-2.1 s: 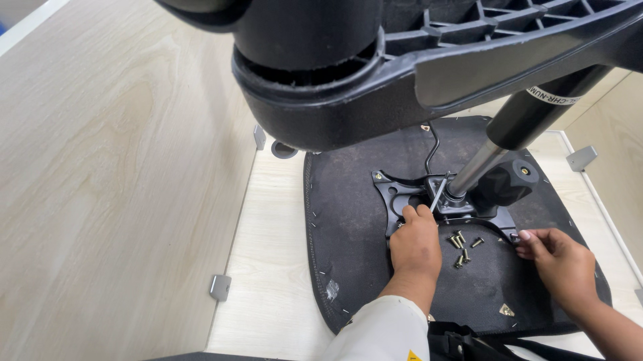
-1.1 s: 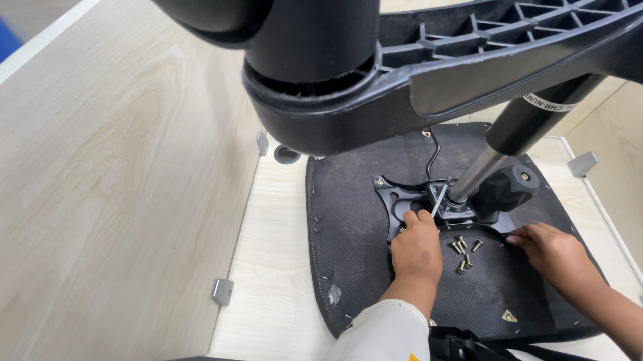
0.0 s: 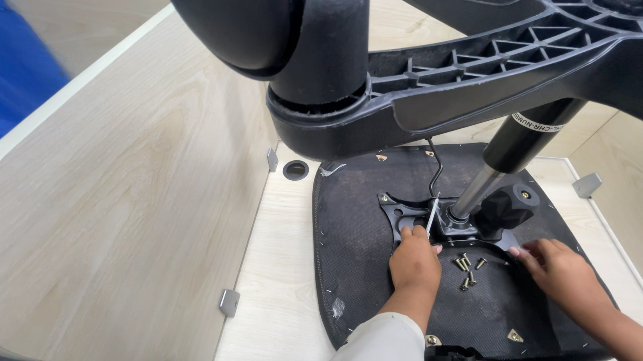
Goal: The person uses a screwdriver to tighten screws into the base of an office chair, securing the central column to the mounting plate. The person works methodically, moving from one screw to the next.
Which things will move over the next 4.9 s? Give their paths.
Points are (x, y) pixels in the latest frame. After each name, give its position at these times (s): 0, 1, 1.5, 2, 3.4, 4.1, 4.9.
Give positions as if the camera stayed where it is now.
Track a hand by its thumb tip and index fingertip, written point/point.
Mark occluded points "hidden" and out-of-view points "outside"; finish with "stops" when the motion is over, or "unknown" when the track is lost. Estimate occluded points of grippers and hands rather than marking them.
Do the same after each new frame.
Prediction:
right hand: (518, 255)/(532, 254) (517, 251)/(537, 267) (512, 261)/(528, 273) (512, 259)/(516, 260) (511, 252)/(519, 263) (512, 258)/(525, 260) (511, 252)/(525, 261)

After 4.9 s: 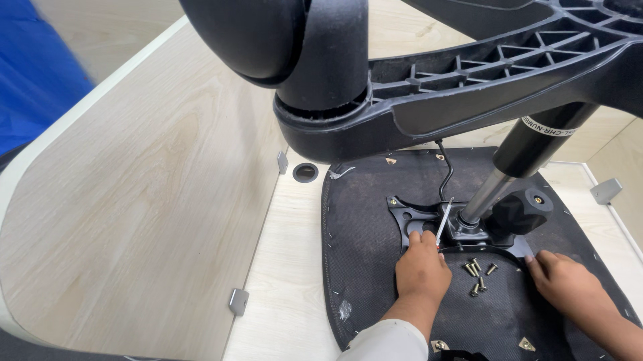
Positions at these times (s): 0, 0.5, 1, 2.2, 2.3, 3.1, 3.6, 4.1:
red and black screwdriver: (441, 230) (442, 229) (441, 228) (525, 270) (570, 268) (602, 260) (593, 245) (585, 239)
left hand: (441, 257)/(431, 249) (441, 257)/(431, 248) (440, 257)/(431, 248) (488, 249)/(508, 270) (488, 257)/(502, 274) (484, 270)/(490, 271) (485, 266)/(491, 264) (518, 238)/(524, 240)
right hand: (528, 260)/(542, 269) (531, 266)/(539, 265) (532, 266)/(537, 263) (548, 292)/(547, 270) (589, 274)/(578, 264) (615, 249)/(610, 262) (588, 236)/(618, 223) (600, 218)/(623, 196)

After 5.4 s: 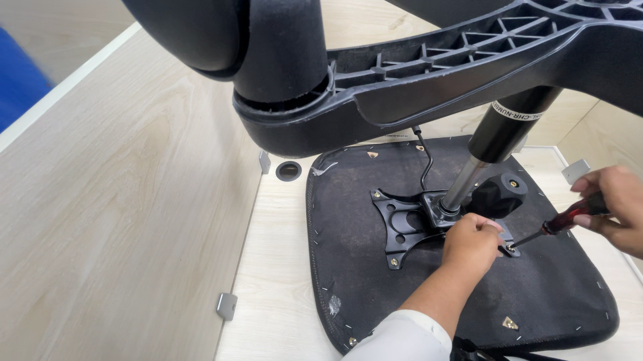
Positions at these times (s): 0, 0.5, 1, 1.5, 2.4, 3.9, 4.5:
left hand: (492, 227)/(498, 228) (490, 227)/(494, 229) (485, 230)/(490, 231) (480, 225)/(487, 227) (470, 222)/(477, 223) (475, 220)/(482, 225) (471, 224)/(478, 226)
right hand: (568, 219)/(583, 194) (557, 194)/(576, 181) (560, 211)/(588, 219) (569, 223)/(571, 207) (563, 196)/(582, 206) (557, 195)/(579, 199) (569, 195)/(585, 199)

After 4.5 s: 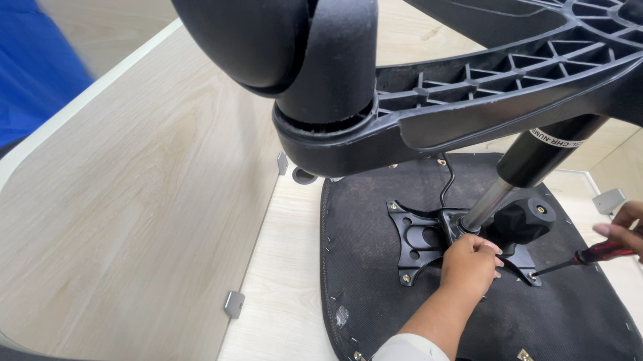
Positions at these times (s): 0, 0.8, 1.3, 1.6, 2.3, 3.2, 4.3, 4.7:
red and black screwdriver: (590, 256) (578, 250) (584, 262) (579, 256) (586, 260) (579, 278) (448, 253) (435, 249)
left hand: (490, 248)/(497, 251) (486, 246)/(493, 251) (487, 249)/(494, 252) (487, 250)/(493, 252) (484, 249)/(491, 253) (539, 286)/(520, 248) (459, 255)/(453, 273) (451, 246)/(448, 267)
right hand: (593, 225)/(610, 230) (598, 249)/(596, 221) (584, 241)/(593, 231) (590, 256)/(594, 238) (595, 238)/(602, 229) (571, 249)/(592, 248) (531, 283)/(537, 275) (533, 283)/(534, 274)

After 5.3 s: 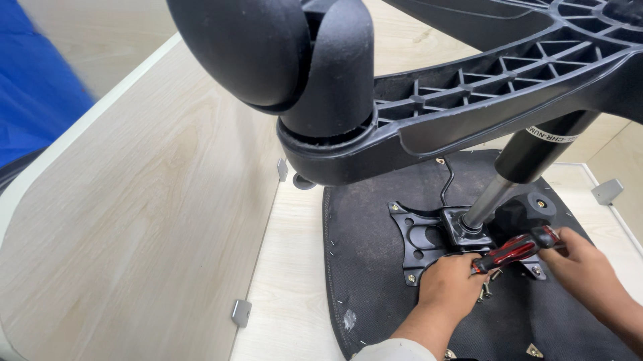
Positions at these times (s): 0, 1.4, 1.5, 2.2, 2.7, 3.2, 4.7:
red and black screwdriver: (487, 263) (595, 254) (596, 255) (583, 251) (586, 244) (591, 245) (598, 249)
left hand: (490, 272)/(487, 270) (472, 275)/(471, 271) (472, 275)/(471, 272) (478, 274)/(477, 270) (480, 272)/(479, 269) (478, 272)/(477, 271) (476, 276)/(475, 272)
right hand: (543, 249)/(545, 249) (604, 242)/(600, 249) (602, 241)/(598, 251) (580, 241)/(584, 249) (577, 225)/(600, 221) (596, 223)/(600, 224) (607, 239)/(618, 221)

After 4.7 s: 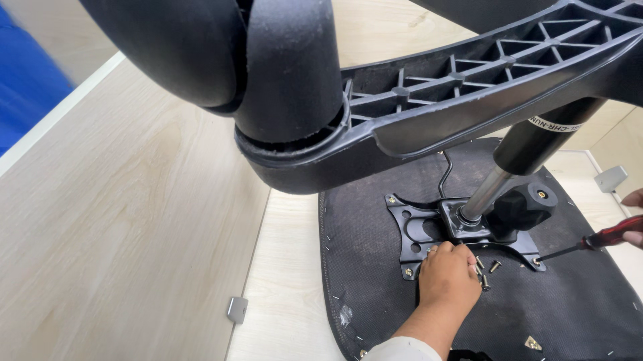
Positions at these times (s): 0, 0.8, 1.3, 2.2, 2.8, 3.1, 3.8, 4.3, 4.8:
red and black screwdriver: (596, 241) (586, 237) (589, 241) (596, 240) (590, 239) (588, 239) stops
right hand: (605, 231)/(616, 212) (590, 222)/(608, 197) (591, 207)/(608, 212) (604, 223)/(613, 209) (592, 209)/(611, 216) (589, 224)/(598, 211) (586, 216)/(598, 213) (587, 231)/(605, 208) (592, 218)/(603, 212)

